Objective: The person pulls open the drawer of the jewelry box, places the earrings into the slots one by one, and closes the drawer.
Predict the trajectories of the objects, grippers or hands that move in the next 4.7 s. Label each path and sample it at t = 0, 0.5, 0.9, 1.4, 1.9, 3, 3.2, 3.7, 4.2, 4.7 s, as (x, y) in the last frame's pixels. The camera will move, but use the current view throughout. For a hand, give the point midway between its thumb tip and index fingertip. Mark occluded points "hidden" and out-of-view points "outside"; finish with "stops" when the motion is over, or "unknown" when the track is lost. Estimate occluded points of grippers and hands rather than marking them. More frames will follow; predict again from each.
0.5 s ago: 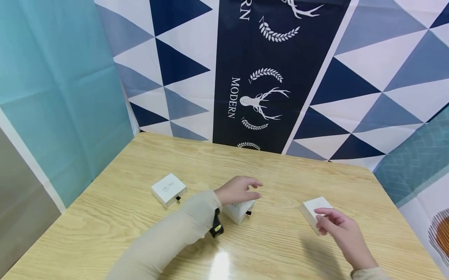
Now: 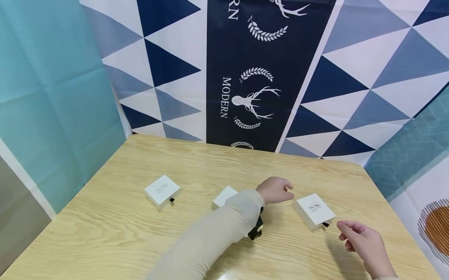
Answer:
white drawer jewelry box: (314, 212) (314, 212) (315, 211) (316, 210) (311, 214) (313, 216) (314, 216) (315, 219) (316, 222) (309, 218)
right hand: (343, 225) (337, 230) (335, 230) (331, 229) (326, 232) (329, 238) (331, 239) (337, 245) (340, 250) (332, 247)

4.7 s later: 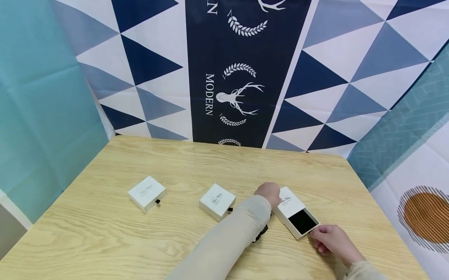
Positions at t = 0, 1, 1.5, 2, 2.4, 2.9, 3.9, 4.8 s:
small flower stud earring: hidden hidden (341, 235) (341, 234) (339, 234) (339, 226) (296, 221) (278, 233)
left hand: (287, 200) (287, 199) (286, 196) (282, 200) (281, 199) (284, 200) (303, 227) (281, 235)
right hand: (318, 239) (341, 232) (356, 228) (348, 235) (349, 238) (348, 230) (307, 223) (289, 232)

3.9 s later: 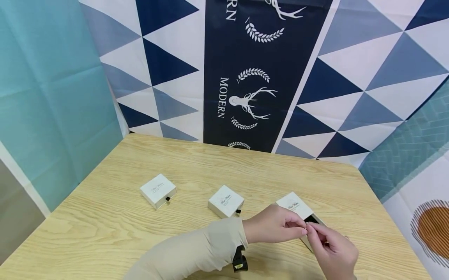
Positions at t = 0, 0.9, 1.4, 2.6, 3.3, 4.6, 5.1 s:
white drawer jewelry box: (297, 210) (297, 210) (297, 210) (302, 219) stops
small flower stud earring: (307, 226) (288, 236) (286, 238) (319, 222) (313, 219) (312, 222) (313, 223)
left hand: (313, 233) (291, 239) (291, 241) (291, 200) (293, 207) stops
right hand: (318, 228) (299, 236) (295, 240) (328, 224) (321, 223) stops

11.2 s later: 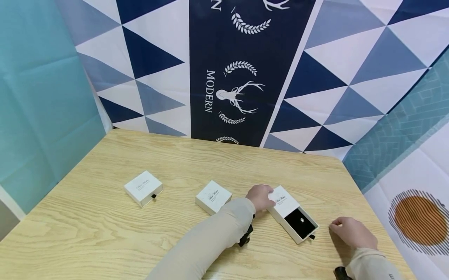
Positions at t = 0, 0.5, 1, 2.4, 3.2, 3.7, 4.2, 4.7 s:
white drawer jewelry box: (291, 213) (291, 213) (292, 214) (278, 206) (278, 206) (278, 206) (278, 206) (284, 212)
small flower stud earring: hidden (333, 230) hidden (264, 215) (262, 217) (263, 218) (297, 208) (312, 218)
left hand: (281, 198) (281, 197) (280, 197) (270, 220) (267, 218) (269, 219) (276, 210) (278, 195)

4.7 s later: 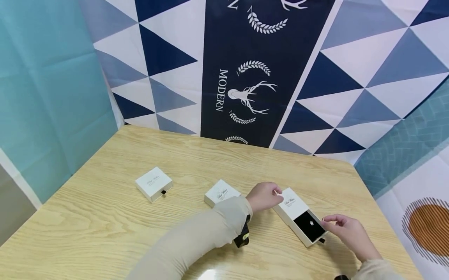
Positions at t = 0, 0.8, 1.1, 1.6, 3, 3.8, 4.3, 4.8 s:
small flower stud earring: (322, 222) (316, 227) stops
right hand: (328, 221) (324, 229) stops

